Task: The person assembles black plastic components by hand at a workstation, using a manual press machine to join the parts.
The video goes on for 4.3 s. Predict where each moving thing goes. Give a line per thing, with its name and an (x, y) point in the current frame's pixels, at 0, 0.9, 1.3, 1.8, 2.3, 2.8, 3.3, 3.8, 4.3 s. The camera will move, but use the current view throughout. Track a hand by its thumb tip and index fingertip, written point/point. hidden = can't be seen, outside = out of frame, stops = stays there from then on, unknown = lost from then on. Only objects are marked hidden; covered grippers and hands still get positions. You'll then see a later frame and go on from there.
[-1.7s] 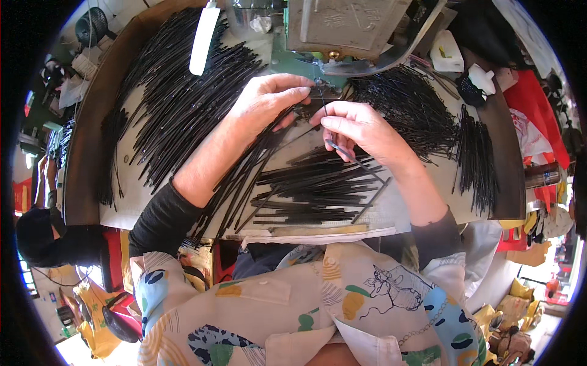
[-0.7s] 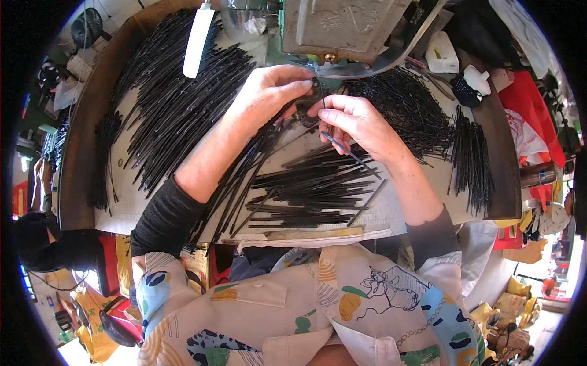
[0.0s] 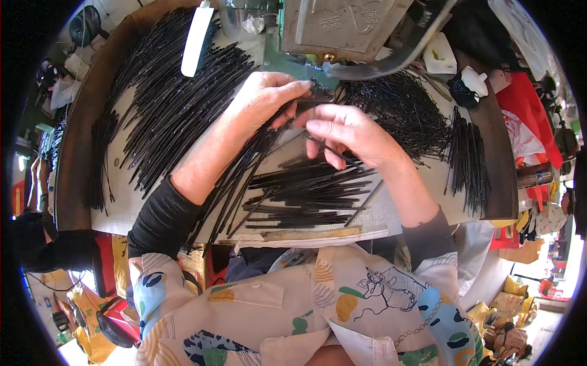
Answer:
black hinged rib assembly: (314, 135) (320, 101) (312, 80) (315, 79) (317, 80) (319, 80) (305, 100) (310, 104) (323, 148)
left hand: (310, 83)/(306, 99) (310, 109)/(304, 121) (293, 77)/(286, 93) (294, 75)/(287, 89) (296, 75)/(291, 89) (299, 75)/(295, 88) (289, 96)/(284, 108) (257, 91)/(253, 84) (280, 77)/(279, 78)
right hand: (315, 119)/(302, 126) (347, 94)/(330, 93) (361, 82)/(348, 79) (361, 82)/(348, 77) (360, 79)/(349, 78) (364, 81)/(351, 80) (325, 109)/(330, 91) (323, 125)/(320, 114) (319, 140)/(312, 126)

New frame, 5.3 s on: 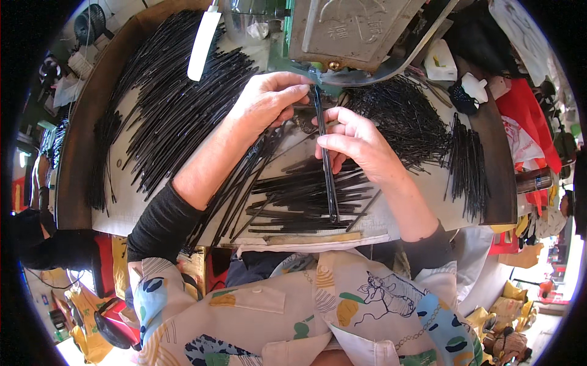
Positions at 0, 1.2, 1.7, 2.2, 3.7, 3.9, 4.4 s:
black hinged rib assembly: (326, 154) (343, 149) (343, 149) (345, 149) (335, 156) stops
left hand: (306, 88)/(309, 83) (308, 88)/(311, 83) (307, 86)/(311, 81) (310, 88)/(313, 83) (312, 91)/(308, 104) (311, 94)/(314, 99) (313, 90)/(313, 105)
right hand: (323, 138)/(318, 128) (337, 122)/(327, 124) (335, 123)/(328, 126) (336, 123)/(328, 122) (327, 124)/(325, 130) (326, 120)/(323, 123) (325, 113)/(322, 117)

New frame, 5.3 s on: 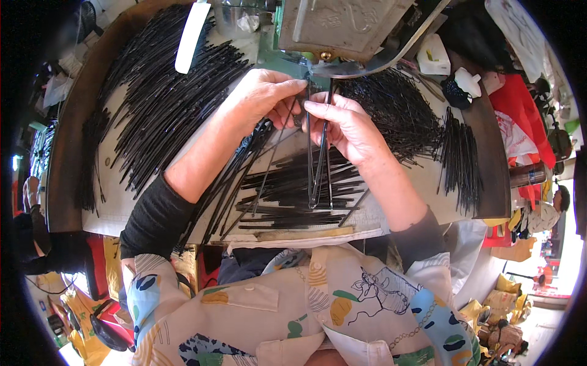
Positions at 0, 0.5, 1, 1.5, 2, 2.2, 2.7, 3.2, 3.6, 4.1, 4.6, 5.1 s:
black hinged rib assembly: (320, 151) (322, 160) (423, 154) hidden hidden hidden hidden hidden hidden hidden hidden hidden
thin black wire link: hidden hidden hidden hidden hidden hidden (430, 93) (398, 101) (398, 104) (329, 117) (312, 107) (303, 100)
short black strut: hidden hidden hidden hidden hidden hidden hidden hidden (319, 133) (275, 141) (262, 137) (265, 122)
left hand: (305, 81)/(298, 103) (310, 87)/(296, 108) (303, 91)/(296, 105) (308, 109)/(297, 121) (302, 123)/(298, 125) (304, 128)/(299, 128) (315, 143)/(310, 135) (332, 146)/(327, 139) (335, 138)/(335, 126) (309, 115)/(307, 106) (300, 99)/(300, 95) (299, 85)/(299, 79)
right hand: (311, 102)/(307, 108) (310, 103)/(303, 118) (417, 138)/(402, 134) (425, 112)/(429, 105) (420, 103)/(422, 100) (421, 103)/(422, 99) (439, 88)/(438, 85) (401, 102)/(400, 96) (402, 101)/(399, 94) (346, 121)/(336, 120) (322, 120)/(315, 119) (323, 100)/(314, 101)

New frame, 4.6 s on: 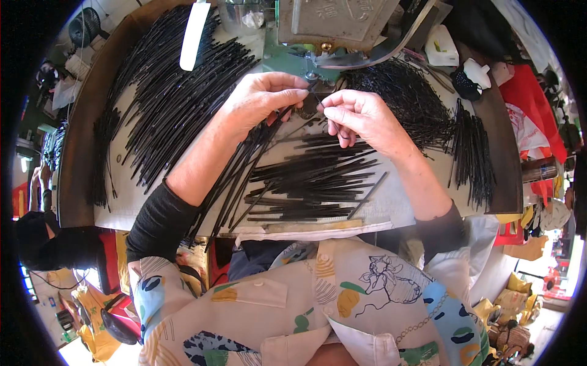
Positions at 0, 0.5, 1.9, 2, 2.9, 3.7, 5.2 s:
thin black wire link: (317, 99) (309, 92) (345, 89) (339, 95) (339, 87) (310, 101) (312, 98)
short black strut: (269, 131) (271, 115) (320, 127) (327, 120) (366, 124) (340, 149) (296, 129)
long black rib: hidden hidden hidden hidden hidden (254, 141) (267, 135)
left hand: (305, 91)/(306, 88) (304, 78)/(304, 73) (335, 105)/(329, 121) (323, 105)/(317, 120) (228, 101)/(225, 97) (295, 95)/(301, 81) (310, 84)/(307, 95)
right hand: (328, 112)/(321, 111) (328, 92)/(320, 94) (365, 80)/(353, 77) (361, 82)/(349, 80) (357, 79)/(344, 80) (312, 112)/(303, 119) (303, 133)/(294, 141)

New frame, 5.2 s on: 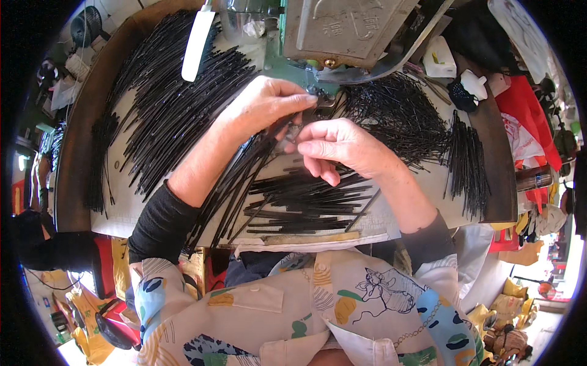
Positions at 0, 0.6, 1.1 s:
thin black wire link: (312, 112) (324, 110) (328, 111)
short black strut: (295, 142) (312, 128) (320, 117)
left hand: (310, 97)/(307, 107) (310, 120)/(298, 130) (311, 125)/(297, 135)
right hand: (303, 146)/(293, 153) (317, 131)/(316, 138) (338, 105)/(323, 108)

